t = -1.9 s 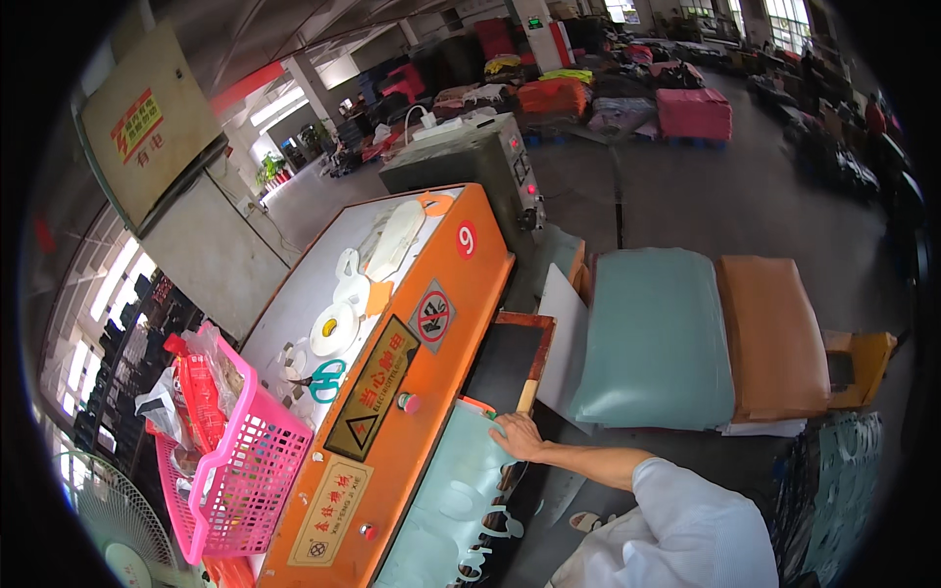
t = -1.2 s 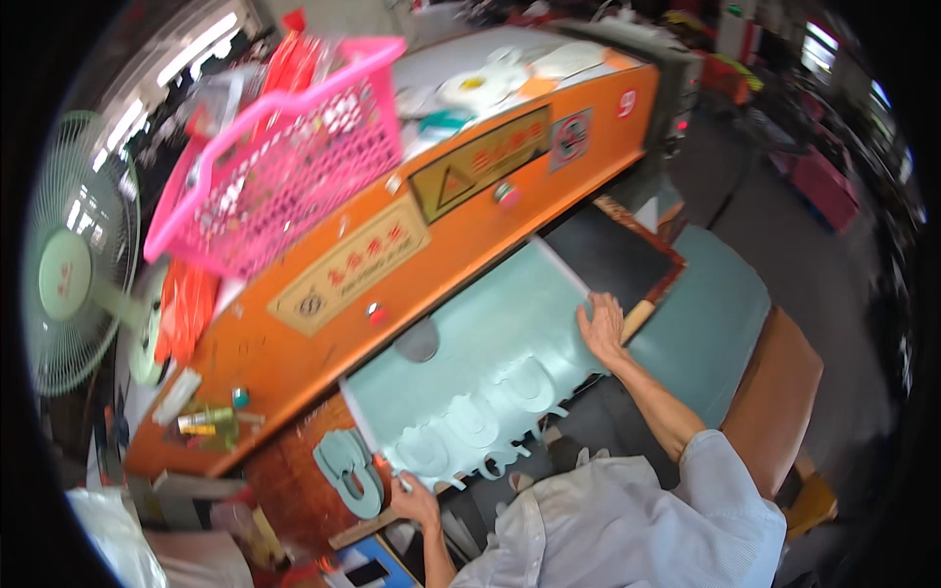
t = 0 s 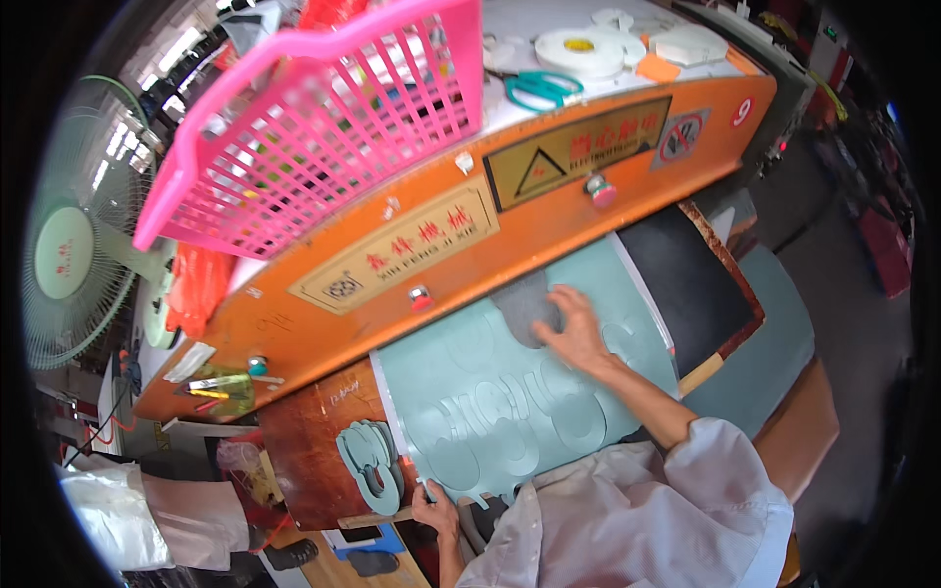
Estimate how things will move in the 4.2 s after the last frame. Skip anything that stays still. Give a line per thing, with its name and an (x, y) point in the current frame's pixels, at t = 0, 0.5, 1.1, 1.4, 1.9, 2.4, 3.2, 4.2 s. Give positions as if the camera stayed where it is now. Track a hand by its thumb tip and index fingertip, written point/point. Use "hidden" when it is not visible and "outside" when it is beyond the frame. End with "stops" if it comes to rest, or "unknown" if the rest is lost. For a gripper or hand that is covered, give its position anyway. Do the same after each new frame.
grey shoe-shaped cutting die: (526, 306) (524, 304) (521, 302) (520, 301) (543, 353) (599, 324) hidden (734, 337)
teal sheet with cut-outs: (515, 382) (519, 364) (509, 366) (524, 381) (530, 409) (522, 408) (516, 350) (531, 385)
sliding tray with white cutting board: (515, 367) (524, 356) (509, 353) (523, 370) (534, 397) (526, 394) (516, 339) (531, 370)
left hand: (425, 476)/(425, 482) (396, 425)/(396, 435) (392, 415)/(392, 427) (412, 450)/(415, 458) (450, 534)/(452, 539) (448, 538)/(452, 545) (386, 417)/(389, 425) (417, 468)/(421, 480)
right hand: (541, 312)/(550, 289) (644, 290)/(647, 283) (640, 313)/(640, 321) (654, 343)/(655, 347) (540, 402)/(553, 367) (599, 369)/(607, 342) (634, 271)/(639, 269) (654, 344)/(659, 347)

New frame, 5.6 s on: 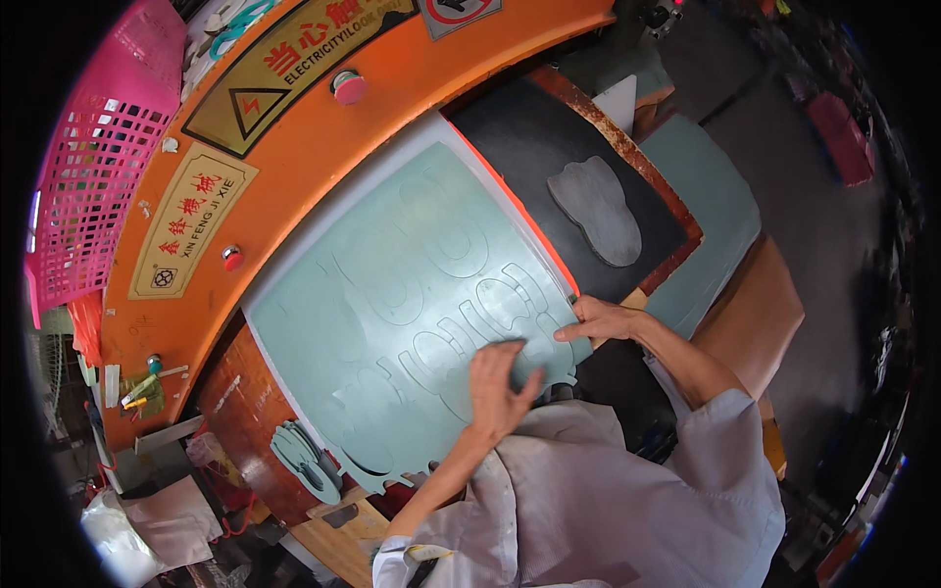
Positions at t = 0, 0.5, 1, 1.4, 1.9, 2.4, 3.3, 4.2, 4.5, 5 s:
teal sheet with cut-outs: (412, 316) (408, 312) (412, 300) (405, 314) (399, 326) (382, 308) (356, 335) (345, 329) (348, 336) (328, 351)
bunch of teal cut pieces: hidden (523, 337) (422, 318) (313, 299) (428, 352) (409, 338) (370, 381) (228, 370) (275, 392) (318, 397)
left hand: (531, 368)/(521, 346) (531, 342)/(532, 349) (395, 312)/(410, 339) (334, 358)/(326, 326) (480, 397)/(453, 365) (405, 352)/(411, 342) (416, 427)/(399, 396) (207, 384)/(226, 384) (311, 435)/(295, 412) (339, 437)/(331, 418)
right hand: (557, 335)/(564, 341) (537, 348)/(537, 348) (523, 335)/(532, 326) (538, 332)/(548, 320) (471, 374)/(469, 372) (433, 364)/(454, 356) (416, 417)/(421, 414) (389, 395)/(410, 393) (379, 438)/(384, 432) (364, 437)/(375, 425)

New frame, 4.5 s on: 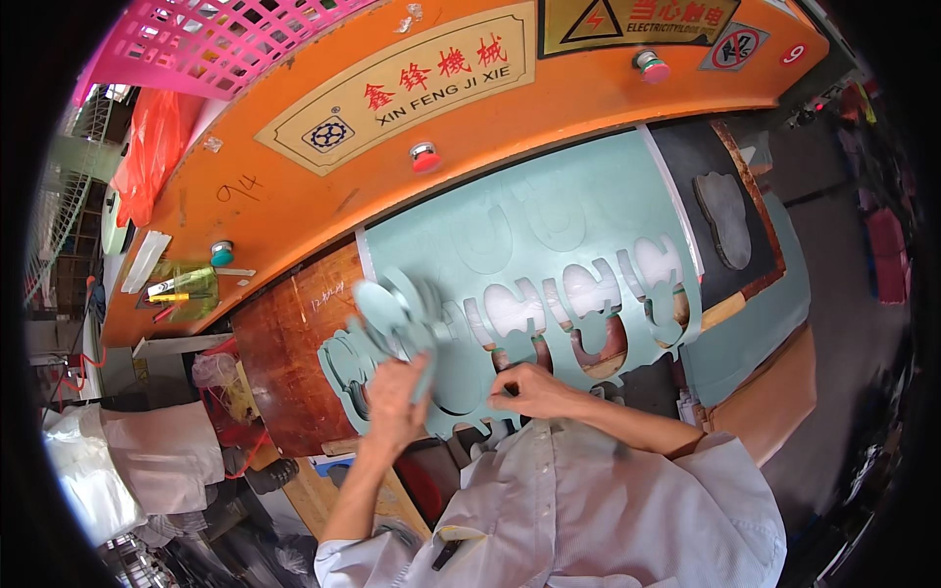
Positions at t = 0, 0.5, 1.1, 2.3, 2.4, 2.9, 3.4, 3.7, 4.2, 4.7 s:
teal sheet with cut-outs: (532, 279) (516, 289) (532, 285) (605, 301) (605, 302) (589, 291) (617, 301) (599, 304) stops
bunch of teal cut pieces: (397, 323) (430, 340) (350, 317) (532, 210) (576, 219) (622, 258) (644, 247) (609, 217) (545, 248) (557, 292)
left hand: (426, 382)/(426, 351) (446, 390)/(439, 367) (303, 302)/(319, 316) (529, 250)/(531, 213) (582, 285)/(606, 248) (645, 321)/(638, 282) (647, 263)/(634, 246) (582, 188)/(576, 214) (552, 325)/(581, 287) (565, 339)/(561, 313)
right hand: (492, 397)/(495, 392) (481, 393)/(491, 383) (466, 380)/(487, 391) (671, 315)/(672, 313) (668, 308)/(666, 314) (656, 291)/(639, 295) (656, 275)/(638, 297) (646, 297)/(654, 313) (607, 342)/(603, 340) (609, 337)/(613, 334)

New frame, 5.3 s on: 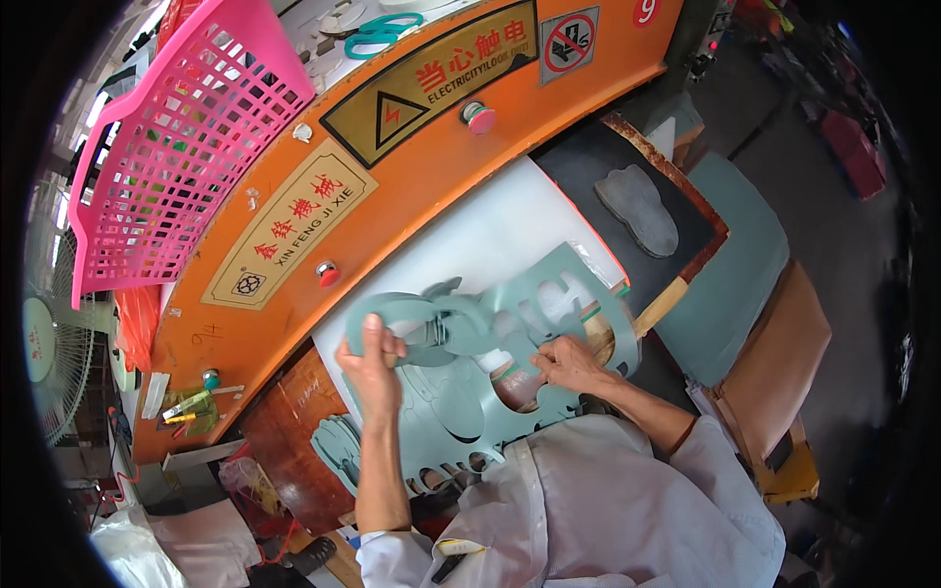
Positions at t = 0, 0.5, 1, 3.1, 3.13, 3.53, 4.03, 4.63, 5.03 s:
bunch of teal cut pieces: (415, 326) (374, 355) (428, 376) (356, 399) (350, 399) (223, 401) (284, 398) (364, 409) (403, 400)
left hand: (366, 313)/(377, 330) (409, 397)/(403, 373) (453, 417)/(446, 393) (360, 413)/(355, 395) (354, 412)/(349, 391) (213, 419)/(214, 380) (245, 406)/(264, 372) (330, 395)/(347, 391) (386, 408)/(402, 406)
right hand: (533, 361)/(550, 371) (498, 410)/(501, 407) (491, 418)/(493, 413) (399, 423)/(421, 426) (395, 422)/(418, 427) (409, 414)/(421, 409) (346, 426)/(325, 371) (400, 412)/(393, 388) (441, 386)/(437, 368)

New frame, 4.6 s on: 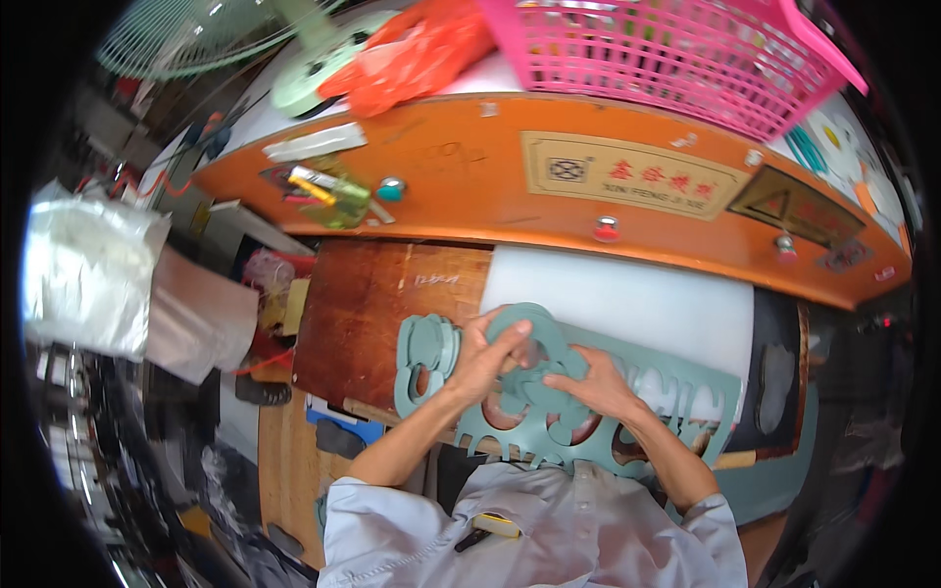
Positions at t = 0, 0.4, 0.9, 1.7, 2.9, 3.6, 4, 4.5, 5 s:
teal sheet with cut-outs: (595, 404) (595, 404) (595, 404) (595, 404) (595, 406) (616, 421) (668, 512) outside outside
bunch of teal cut pieces: (532, 356) (550, 371) (437, 375) (377, 334) (384, 334) stops
left hand: (526, 321)/(530, 328) (538, 367)/(543, 375) (423, 386)/(429, 373) (385, 383)/(364, 356) (406, 378)/(405, 364) (527, 356)/(517, 359) (632, 450)/(621, 442) outside outside
right hand: (549, 381)/(550, 355) (580, 385)/(589, 369) (491, 389)/(491, 377) (477, 336)/(469, 319) (705, 405)/(711, 400) (714, 483)/(702, 483) outside outside unknown

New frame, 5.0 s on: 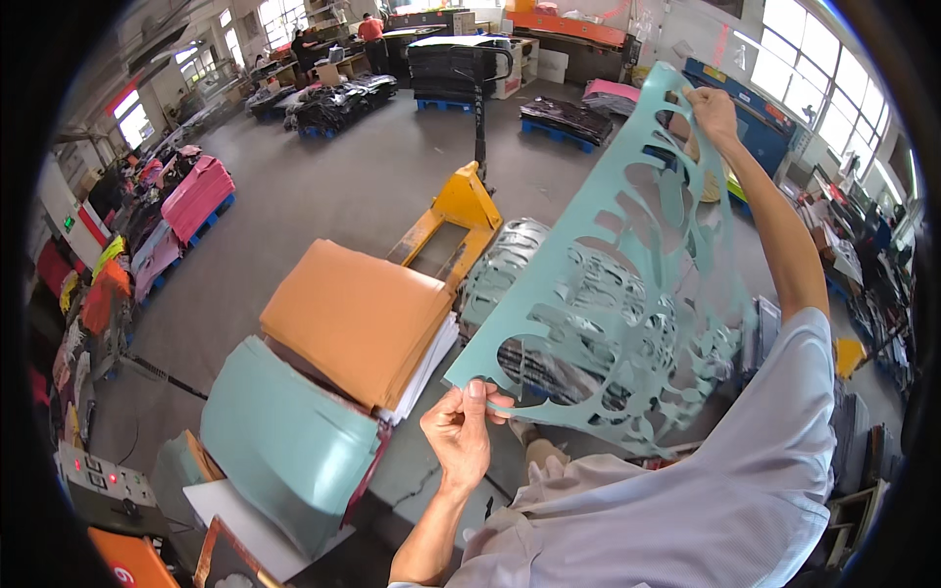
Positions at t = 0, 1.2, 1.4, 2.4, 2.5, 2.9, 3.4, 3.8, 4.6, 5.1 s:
teal sheet with cut-outs: (625, 287) (487, 295) (487, 295) (487, 295) (487, 295) (487, 295) (487, 295) (487, 295) hidden hidden
plain teal sheet: (287, 438) (287, 438) (279, 439) (254, 422) (272, 422) (267, 452) outside outside outside outside
left hand: (476, 380)/(494, 388) (449, 565)/(454, 567) outside (313, 528)/(316, 523) (312, 521)/(316, 522) (290, 543)/(292, 543) outside unknown
right hand: (684, 90)/(689, 98) (390, 459)/(393, 453) (369, 452)/(380, 442) (370, 412)/(384, 420) (396, 426)/(413, 429) (369, 452)/(383, 439) (330, 508)/(327, 506) outside (307, 566)/(309, 562) outside

